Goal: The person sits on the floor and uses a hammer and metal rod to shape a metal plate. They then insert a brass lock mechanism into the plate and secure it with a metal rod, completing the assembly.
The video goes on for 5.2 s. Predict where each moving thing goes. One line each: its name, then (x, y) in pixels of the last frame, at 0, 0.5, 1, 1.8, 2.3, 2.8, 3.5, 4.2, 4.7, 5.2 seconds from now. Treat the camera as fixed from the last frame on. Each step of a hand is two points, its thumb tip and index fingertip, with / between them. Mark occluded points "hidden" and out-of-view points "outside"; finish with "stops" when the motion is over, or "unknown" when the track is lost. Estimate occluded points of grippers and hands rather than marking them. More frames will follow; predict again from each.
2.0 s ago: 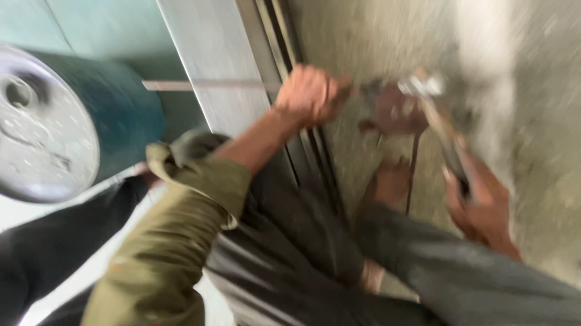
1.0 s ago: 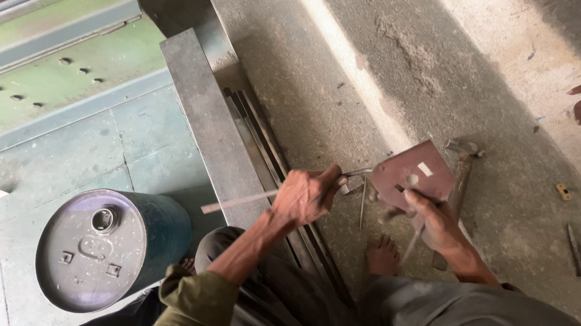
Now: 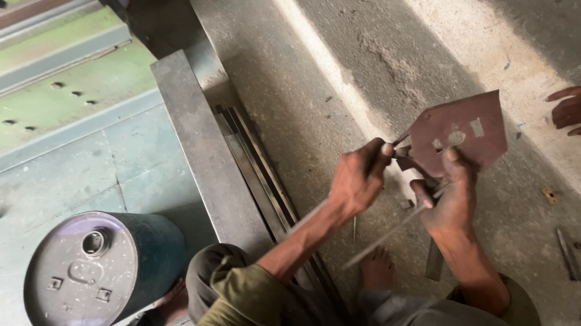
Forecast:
wooden-handled hammer: (435, 254) (435, 254) (435, 254) (435, 254) (435, 254) (435, 254) (348, 189) (420, 193) (472, 230) (472, 230)
red-brown metal plate with two rods: (457, 137) (424, 179) (431, 180) (334, 136) (342, 170) (348, 173) (346, 176) (344, 169) (338, 188) (344, 148)
left hand: (392, 144)/(392, 158) (342, 158)/(324, 159) (359, 169)/(349, 166) (314, 118)/(316, 124) (339, 157)/(335, 152) (350, 173)/(341, 161) (343, 173)/(341, 158) (346, 171)/(337, 153) (339, 165)/(333, 170) (359, 112)/(345, 124)
right hand: (455, 148)/(442, 156) (438, 198)/(408, 185) (447, 200)/(418, 188) (445, 158)/(455, 139) (390, 234)/(389, 224) (382, 236)/(386, 224) (411, 252)/(415, 226) (467, 249)/(476, 237) (381, 234)/(379, 233) (378, 228)/(377, 229)

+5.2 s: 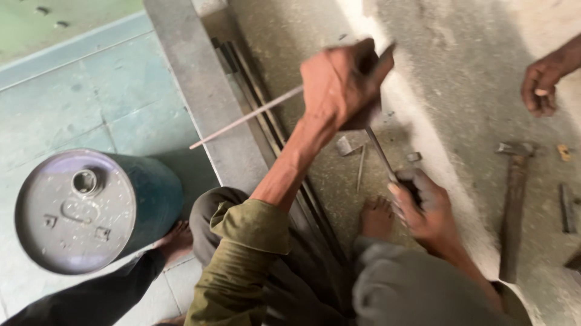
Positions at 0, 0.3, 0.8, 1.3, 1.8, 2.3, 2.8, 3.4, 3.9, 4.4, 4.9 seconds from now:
red-brown metal plate with two rods: (365, 98) (389, 76) (387, 140) (378, 159) (419, 136) (399, 129) (385, 120) (344, 99) (351, 101) (356, 102) (356, 102)
left hand: (394, 50)/(370, 66) (397, 5)/(381, 34) (402, 114)/(389, 126) (368, 152)/(371, 161) (330, 162)/(311, 163) (287, 138)/(288, 150) (296, 146)/(285, 144) (287, 150)/(282, 147) (292, 147)/(285, 143) (356, 166)/(381, 188) (381, 178)/(377, 162)
right hand: (394, 190)/(392, 191) (391, 167)/(391, 152) (466, 212)/(435, 179) (491, 187)/(471, 168) (494, 164)/(487, 145) (487, 161)/(479, 145) (474, 141)/(468, 128) (402, 63)/(391, 64) (411, 66)/(402, 58) (374, 190)/(379, 179) (506, 183)/(506, 181)

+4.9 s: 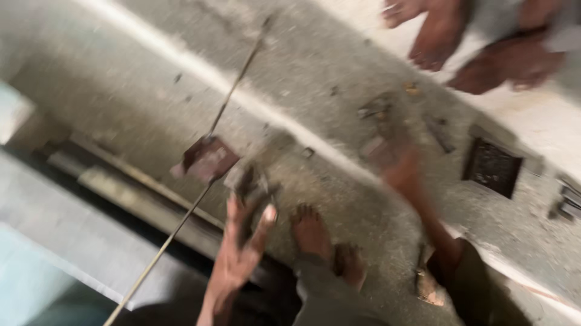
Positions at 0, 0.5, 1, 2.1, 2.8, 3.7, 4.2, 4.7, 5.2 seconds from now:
red-brown metal plate with two rods: (209, 159) (209, 159) (209, 159) (209, 159) (209, 159) (188, 156) (167, 154) (255, 305) (308, 315)
small brass lock piece: (412, 88) (355, 140) (294, 196) (283, 199) (310, 179) (262, 145) (205, 33) outside (291, 124)
left hand: (270, 217)/(267, 196) (251, 218)/(249, 208) (274, 220)/(261, 197) (258, 208)/(260, 206) (235, 184)/(229, 139) (170, 158)/(190, 155) (149, 165)/(179, 146) outside/(245, 209) (275, 312)/(286, 232)
right hand: (379, 142)/(379, 139) (392, 132)/(391, 123) (301, 202)/(298, 191) (291, 203)/(288, 191) (311, 180)/(311, 176) (269, 136)/(261, 138) outside/(179, 38) unknown

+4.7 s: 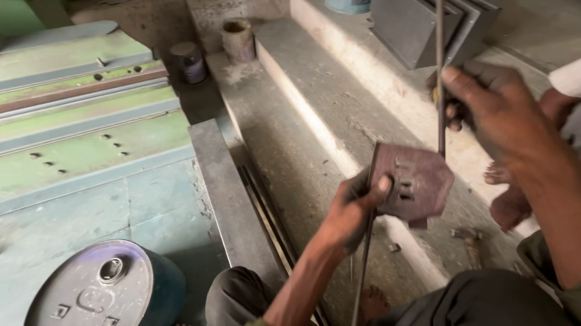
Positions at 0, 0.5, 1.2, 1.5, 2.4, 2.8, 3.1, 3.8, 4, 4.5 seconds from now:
red-brown metal plate with two rods: (408, 183) (396, 230) (398, 202) (377, 192) (379, 194) (380, 189) (425, 183) (475, 257) (475, 257) (379, 197)
small brass lock piece: (436, 94) (417, 160) (434, 145) (412, 139) hidden hidden hidden (460, 168) (452, 167) (424, 150)
left hand: (389, 181)/(397, 172) (380, 224)/(385, 212) (380, 193)/(396, 187) (369, 181)/(387, 172) (370, 205)/(373, 192) (376, 203)/(380, 185) (436, 249)/(413, 203) outside (462, 308)/(444, 263) (346, 156)/(398, 153)
right hand: (447, 77)/(436, 94) (420, 143)/(411, 157) (442, 134)/(433, 141) (417, 135)/(413, 142) (395, 145)/(400, 147) (402, 137)/(404, 138) (413, 137)/(407, 140) (474, 158)/(459, 163) (463, 146)/(447, 149) (434, 147)/(432, 138)

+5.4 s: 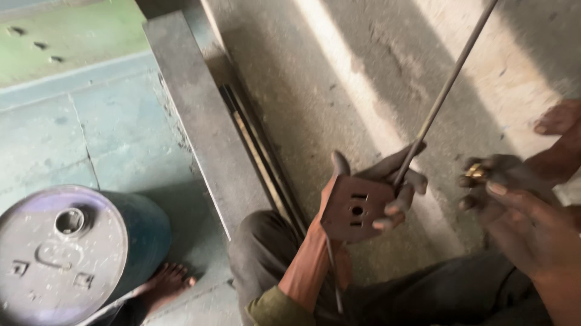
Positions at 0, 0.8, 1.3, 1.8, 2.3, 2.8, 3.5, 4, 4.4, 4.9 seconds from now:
red-brown metal plate with two rods: (358, 209) (341, 187) (364, 214) (333, 182) (372, 202) (357, 187) (372, 202) (388, 200) (394, 191) (402, 188)
small brass lock piece: (476, 172) (452, 234) (455, 221) (458, 207) (466, 153) (475, 87) (448, 107) hidden hidden hidden
left hand: (330, 148)/(414, 149) (326, 165)/(331, 166) (357, 199)/(361, 196) (320, 165)/(326, 163) (357, 176)/(366, 180) (328, 175)/(366, 163) (326, 176)/(399, 179) (375, 190)/(370, 175) (357, 223)/(364, 239) (361, 223)/(367, 242)
right hand: (491, 185)/(479, 168) (451, 203)/(444, 204) (316, 142)/(330, 141) (466, 166)/(455, 174) (383, 87)/(389, 97) (466, 55)/(454, 75) (430, 86)/(424, 92) (429, 105)/(429, 127) (443, 118)/(449, 138) (456, 103)/(457, 120)

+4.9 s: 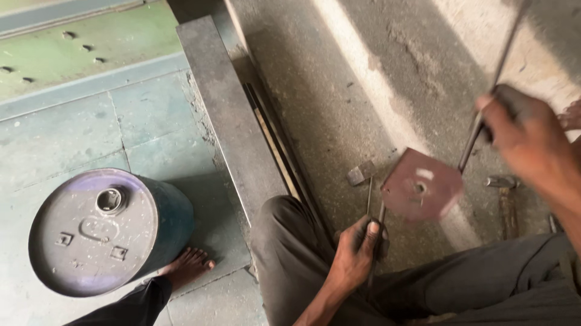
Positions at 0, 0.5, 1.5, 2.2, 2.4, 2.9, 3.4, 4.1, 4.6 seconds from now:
red-brown metal plate with two rods: (420, 187) (417, 185) (418, 177) (407, 174) (405, 174) (407, 171) (405, 173) (402, 172) (418, 176)
small brass lock piece: hidden hidden (496, 99) (471, 174) (464, 178) (431, 176) (405, 170) (504, 146) hidden
left hand: (377, 220)/(382, 239) (355, 179)/(378, 179) (398, 155)/(432, 131) (387, 154)/(417, 128) (386, 151)/(416, 126) (389, 145)/(419, 127) (391, 147)/(416, 133) (349, 135)/(416, 125) (353, 134)/(421, 133)
right hand: (481, 103)/(482, 121) (473, 106)/(476, 127) (506, 101)/(492, 98) (486, 179)/(471, 168) (480, 188)/(472, 178) (449, 187)/(447, 181) (415, 181)/(416, 171) (506, 164)/(513, 145) (495, 187)/(499, 167)

